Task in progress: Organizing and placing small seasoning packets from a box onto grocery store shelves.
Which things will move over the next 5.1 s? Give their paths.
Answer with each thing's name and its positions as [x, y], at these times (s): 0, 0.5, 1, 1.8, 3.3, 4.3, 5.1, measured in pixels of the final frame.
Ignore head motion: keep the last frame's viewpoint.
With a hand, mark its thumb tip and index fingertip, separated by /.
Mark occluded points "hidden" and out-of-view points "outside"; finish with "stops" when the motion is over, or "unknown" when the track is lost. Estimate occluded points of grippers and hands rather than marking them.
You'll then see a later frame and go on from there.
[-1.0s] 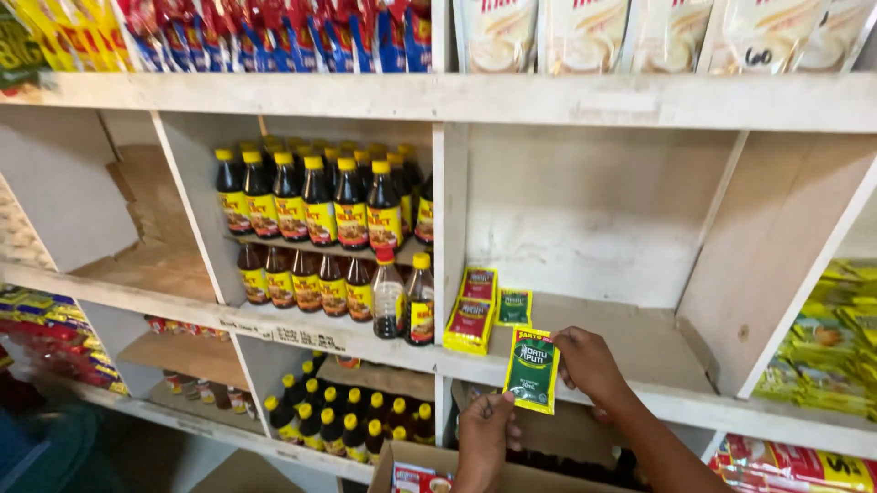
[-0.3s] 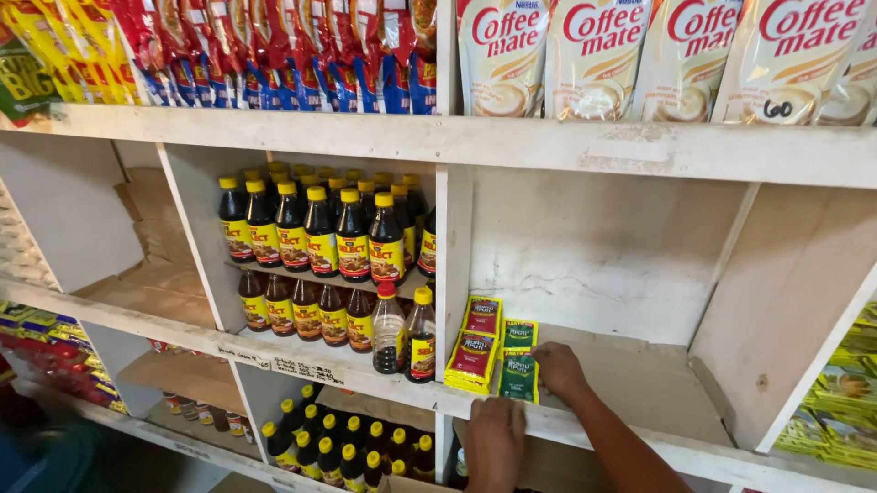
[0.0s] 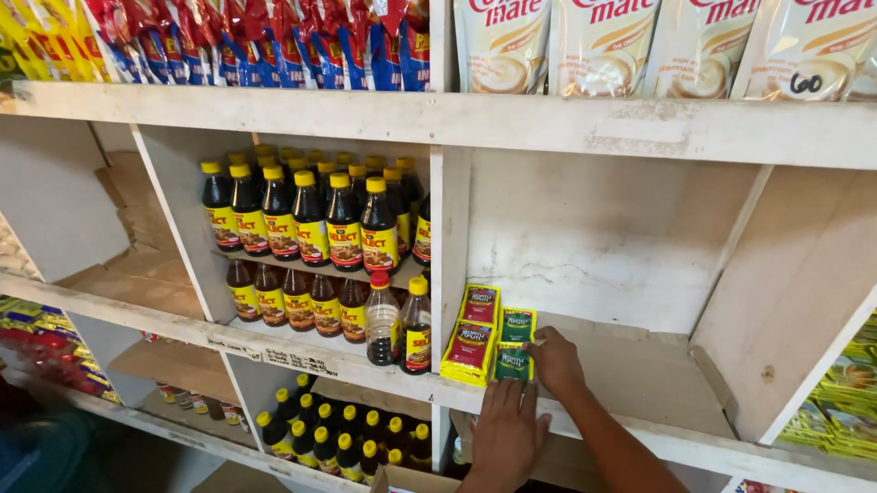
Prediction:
left hand: [549, 417]/[532, 382] [554, 402]/[529, 396] [546, 403]/[525, 388] [545, 405]/[525, 402] outside outside outside
right hand: [525, 342]/[537, 336] [516, 352]/[523, 350] [508, 359]/[514, 350] [505, 368]/[506, 358] [581, 424]/[569, 427] outside outside

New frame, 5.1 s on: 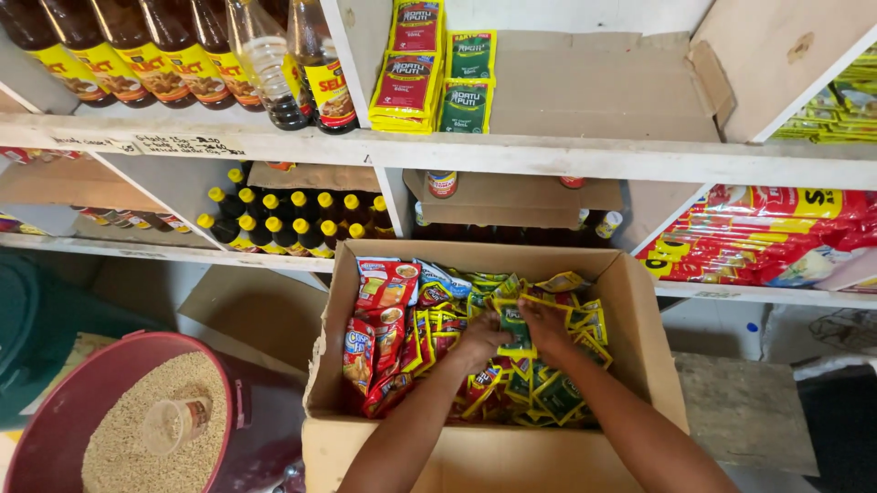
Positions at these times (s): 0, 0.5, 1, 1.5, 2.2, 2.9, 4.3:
green Datu Puti seasoning packet: [515, 327] [510, 332] [505, 324] [501, 326] [489, 277] [496, 101] [458, 59]
left hand: [514, 339]/[506, 322] [502, 311]/[496, 311] [489, 306]/[490, 313] [483, 312]/[480, 324] [468, 298]/[465, 302] [472, 127]/[473, 133] [503, 89]/[498, 77]
right hand: [519, 303]/[521, 303] [513, 303]/[515, 308] [518, 296]/[514, 301] [510, 294]/[506, 298] [506, 234]/[504, 241] [517, 43]/[510, 66] [477, 20]/[489, 20]

